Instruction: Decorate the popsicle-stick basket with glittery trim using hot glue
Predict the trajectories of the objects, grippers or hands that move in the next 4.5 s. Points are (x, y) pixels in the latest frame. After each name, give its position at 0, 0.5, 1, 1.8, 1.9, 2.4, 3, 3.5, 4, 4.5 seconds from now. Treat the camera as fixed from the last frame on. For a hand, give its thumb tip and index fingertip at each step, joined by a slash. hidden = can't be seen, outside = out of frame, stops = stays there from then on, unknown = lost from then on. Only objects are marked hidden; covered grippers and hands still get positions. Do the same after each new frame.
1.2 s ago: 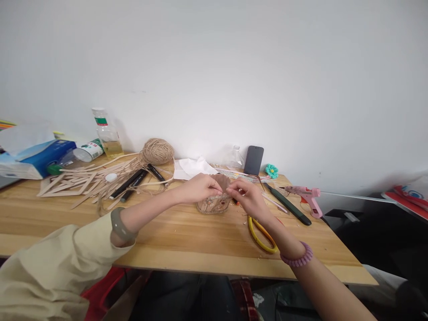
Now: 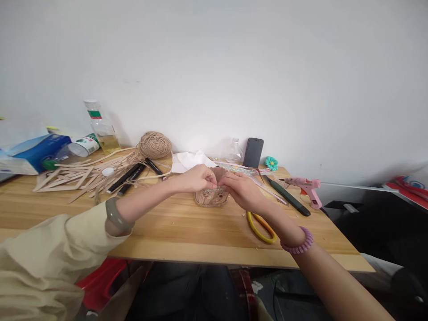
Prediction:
popsicle-stick basket with glittery trim: (211, 190) (211, 190) (211, 190) (217, 177) (218, 173) (218, 181) (215, 183) (214, 183) (217, 182) (219, 182)
left hand: (220, 189)/(217, 187) (220, 187)/(218, 186) (211, 168)/(211, 169) (213, 186)/(203, 162) (211, 179)/(202, 160) (206, 176)/(199, 159) (206, 175)/(206, 157) (201, 180)/(203, 157) (204, 186)/(201, 149) (202, 199)/(199, 148)
right hand: (225, 185)/(220, 191) (235, 170)/(229, 177) (234, 174)/(235, 178) (223, 187)/(234, 157) (226, 180)/(241, 151) (223, 190)/(223, 164) (216, 199)/(230, 160) (211, 202)/(232, 156) (211, 205)/(235, 156) (210, 212)/(233, 160)

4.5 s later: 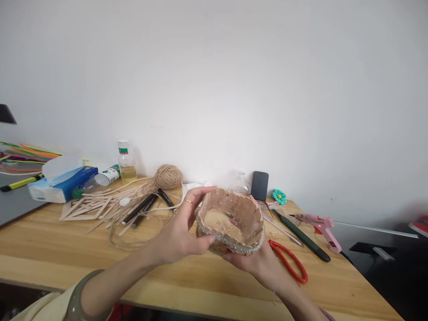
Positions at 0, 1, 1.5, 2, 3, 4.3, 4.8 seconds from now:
popsicle-stick basket with glittery trim: (230, 223) (229, 223) (229, 221) (232, 208) (222, 190) hidden (229, 211)
pink hot glue gun: (320, 225) (320, 225) (320, 225) (320, 225) (320, 225) (321, 226) (298, 222)
left hand: (215, 239)/(212, 191) (216, 242)/(210, 196) (216, 232)/(215, 203) (216, 224)/(220, 210) (215, 204)/(213, 173) unknown
right hand: (221, 253)/(241, 199) (221, 252)/(242, 195) (221, 249)/(224, 211) (225, 235)/(240, 189) (222, 210)/(232, 173) (333, 230)/(336, 232) unknown

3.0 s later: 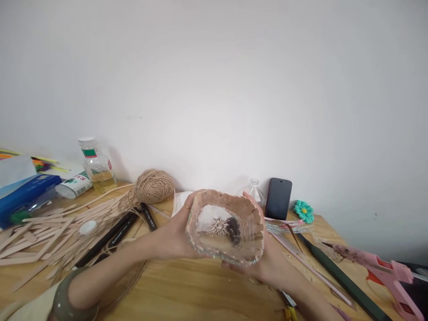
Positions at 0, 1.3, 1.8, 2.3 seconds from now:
popsicle-stick basket with glittery trim: (225, 227) hidden (235, 263) (241, 265)
pink hot glue gun: (376, 267) (382, 274) (361, 287) (314, 314)
right hand: (224, 263)/(242, 193) (401, 281)/(403, 281) unknown

